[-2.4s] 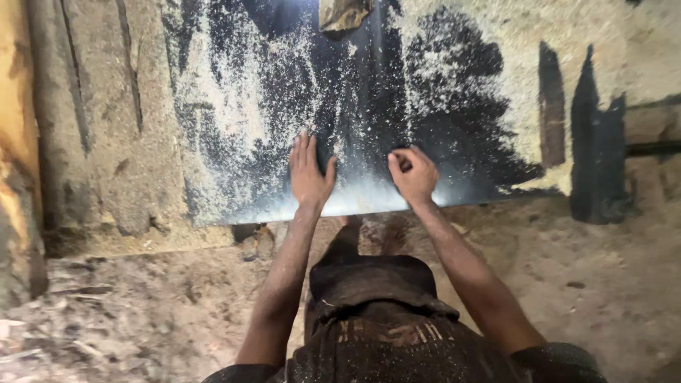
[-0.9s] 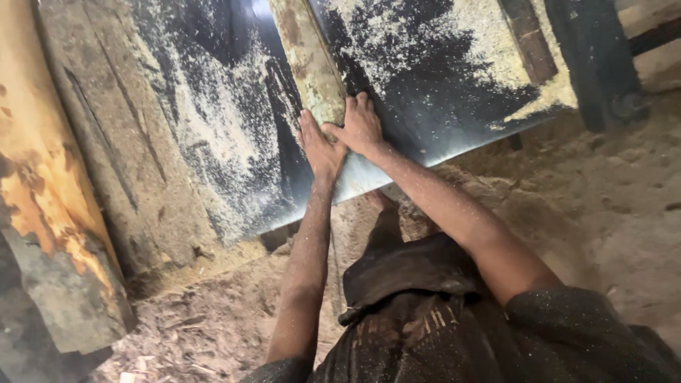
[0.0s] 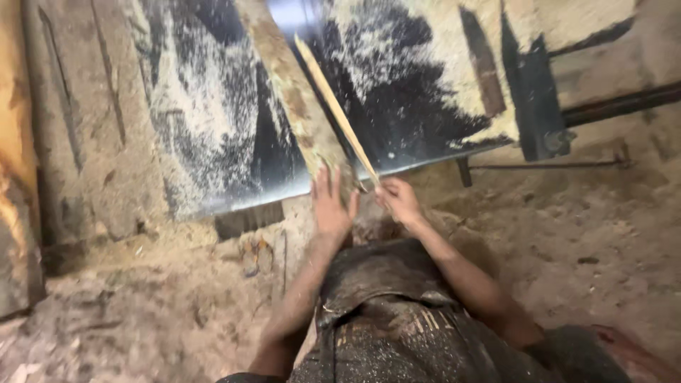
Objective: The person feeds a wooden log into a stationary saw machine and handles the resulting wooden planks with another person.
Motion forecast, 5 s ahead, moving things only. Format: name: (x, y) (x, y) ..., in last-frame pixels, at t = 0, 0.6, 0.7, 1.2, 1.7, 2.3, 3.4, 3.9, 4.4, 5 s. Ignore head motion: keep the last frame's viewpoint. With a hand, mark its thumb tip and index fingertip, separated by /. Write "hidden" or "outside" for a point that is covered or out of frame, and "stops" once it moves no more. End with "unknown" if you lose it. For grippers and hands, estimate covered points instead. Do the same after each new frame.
thin pale wooden strip: (336, 109) (341, 158) (319, 175) hidden hidden hidden hidden hidden hidden hidden
narrow wooden plank: hidden hidden hidden hidden outside (358, 60) (319, 139) outside outside hidden
large orange log with grey bark: (14, 165) (14, 165) (14, 165) (14, 165) (14, 165) (14, 165) (14, 165) (14, 165) (47, 208) (103, 165)
left hand: (352, 188)/(332, 164) (327, 161)/(333, 129) (284, 172)/(286, 161) (200, 177)/(179, 171) (296, 97)/(270, 81) (298, 107)/(290, 95) (165, 245)/(177, 242) (11, 247)/outside (9, 218)/(7, 236) (134, 206)/(129, 206)
right hand: (377, 191)/(376, 188) (403, 200)/(404, 198) (403, 196)/(401, 190) (360, 120)/(365, 115) (371, 39)/(391, 31) (359, 90)/(399, 68) (438, 188)/(448, 183) (316, 184)/(316, 166) (311, 187)/(307, 150) (304, 177)/(302, 149)

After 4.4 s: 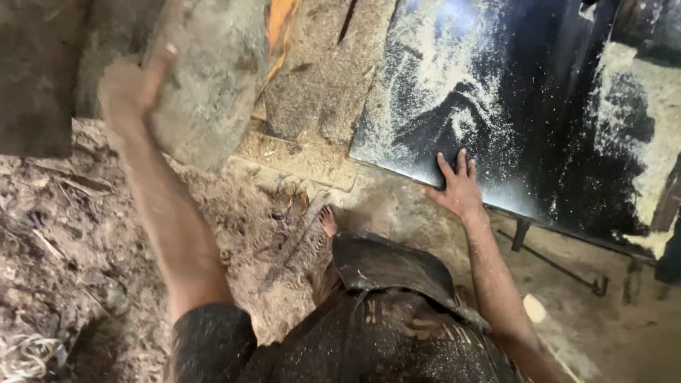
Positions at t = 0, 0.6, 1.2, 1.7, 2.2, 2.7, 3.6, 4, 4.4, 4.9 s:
large orange log with grey bark: (218, 74) (351, 91) (424, 87) (444, 116) (427, 123) (446, 129) (442, 101) (440, 110) (435, 96) (436, 87)
left hand: (172, 57)/(144, 66) (317, 138)/(304, 130) (265, 116)/(236, 106) (386, 185)/(345, 145) (367, 172)/(352, 146) (394, 204)/(368, 164) (388, 226)/(368, 166) (387, 221)/(368, 169) (386, 218)/(364, 167) (383, 236)/(356, 164)
right hand: (422, 194)/(439, 158) (428, 184)/(441, 156) (436, 188)/(448, 166) (465, 176)/(472, 160) (427, 200)/(455, 166) (430, 198)/(475, 177) (435, 204)/(475, 181) (431, 201)/(474, 180) (431, 201)/(471, 179) (406, 249)/(460, 189)

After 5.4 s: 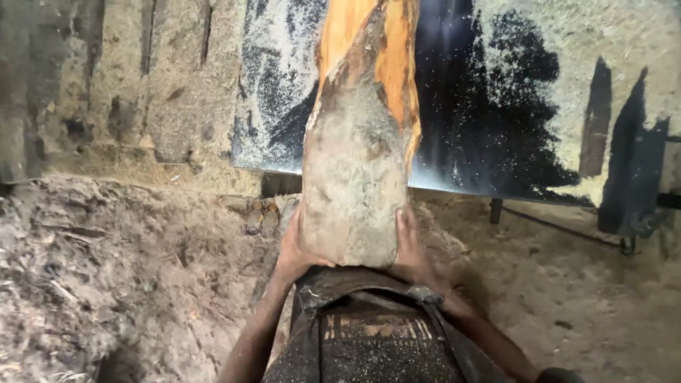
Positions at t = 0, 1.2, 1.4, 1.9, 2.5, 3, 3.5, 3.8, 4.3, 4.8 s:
large orange log with grey bark: (360, 128) (367, 121) (367, 107) (356, 79) (353, 85) (349, 108) (364, 104) (367, 91) (377, 45) hidden
left hand: (336, 267)/(302, 202) (351, 252)/(317, 185) (354, 244)/(315, 180) (351, 234)/(305, 175) (364, 237)/(315, 173) (337, 205)/(297, 136) (347, 192)/(301, 146) (354, 148)/(302, 118) (344, 149)/(330, 125) (325, 134)/(300, 116)
right hand: (370, 268)/(406, 210) (380, 252)/(417, 191) (383, 245)/(417, 182) (380, 234)/(408, 169) (385, 234)/(418, 164) (360, 209)/(400, 146) (368, 201)/(410, 150) (395, 197)/(414, 167) (428, 208)/(440, 186) (419, 201)/(427, 180)

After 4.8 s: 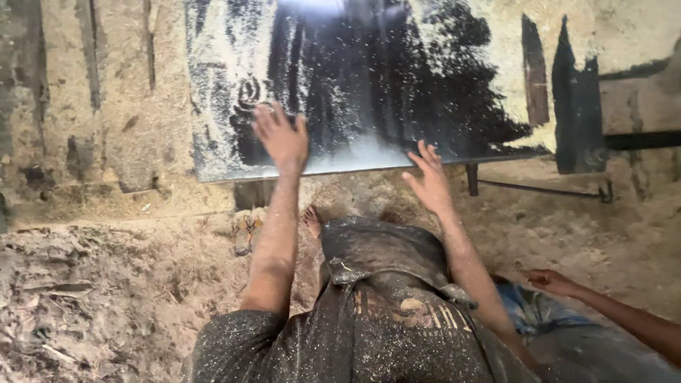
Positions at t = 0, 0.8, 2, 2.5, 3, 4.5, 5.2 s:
left hand: (304, 117)/(276, 101) (295, 144)/(281, 124) (301, 144)/(289, 127) (301, 144)/(289, 127) (306, 145)/(294, 127) (300, 135)/(290, 120) (304, 134)/(293, 117)
right hand: (404, 176)/(410, 155) (402, 164)/(409, 142) (403, 165)/(408, 148) (404, 163)/(409, 148) (410, 161)/(415, 148) (403, 163)/(408, 146) (406, 154)/(411, 142)

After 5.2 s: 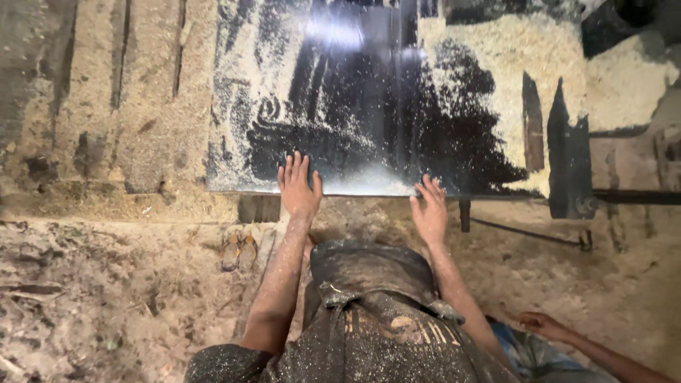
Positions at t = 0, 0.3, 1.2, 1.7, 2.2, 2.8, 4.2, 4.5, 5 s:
large orange log with grey bark: hidden hidden hidden hidden hidden (378, 33) (378, 33) (389, 55) (399, 76)
left hand: (314, 173)/(305, 156) (313, 171)/(304, 154) (312, 170)/(303, 155) (310, 170)/(303, 150) (310, 164)/(302, 147) (307, 171)/(299, 155) (340, 122)/(328, 106) (343, 63)/(332, 48) (354, 110)/(338, 88)
right hand: (412, 199)/(417, 187) (411, 195)/(415, 184) (415, 191)/(419, 179) (420, 163)/(425, 150) (421, 158)/(425, 147) (410, 159)/(417, 142) (421, 162)/(432, 149) (422, 162)/(430, 151) (427, 161)/(434, 152)

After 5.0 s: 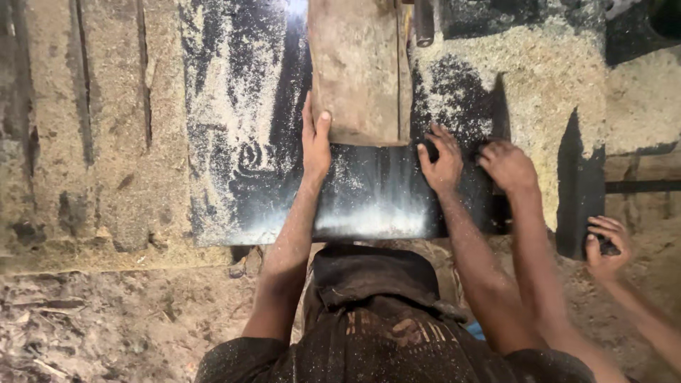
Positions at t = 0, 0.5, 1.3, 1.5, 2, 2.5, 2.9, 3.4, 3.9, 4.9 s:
large orange log with grey bark: (359, 70) (365, 95) (356, 139) (351, 148) (342, 166) (349, 183) (354, 179) (350, 181) (347, 187) (340, 205)
left hand: (324, 114)/(308, 94) (326, 112)/(321, 108) (309, 165)/(315, 160) (304, 176)/(312, 171) (296, 198)/(303, 189) (299, 227)/(307, 213) unknown
right hand: (420, 146)/(426, 135) (405, 105)/(418, 94) (387, 158)/(404, 144) (383, 170)/(400, 155) (376, 190)/(393, 175) (399, 197)/(373, 204) (408, 195)/(380, 203) (404, 203)/(375, 214) (402, 215)/(381, 222) (401, 234)/(374, 244)

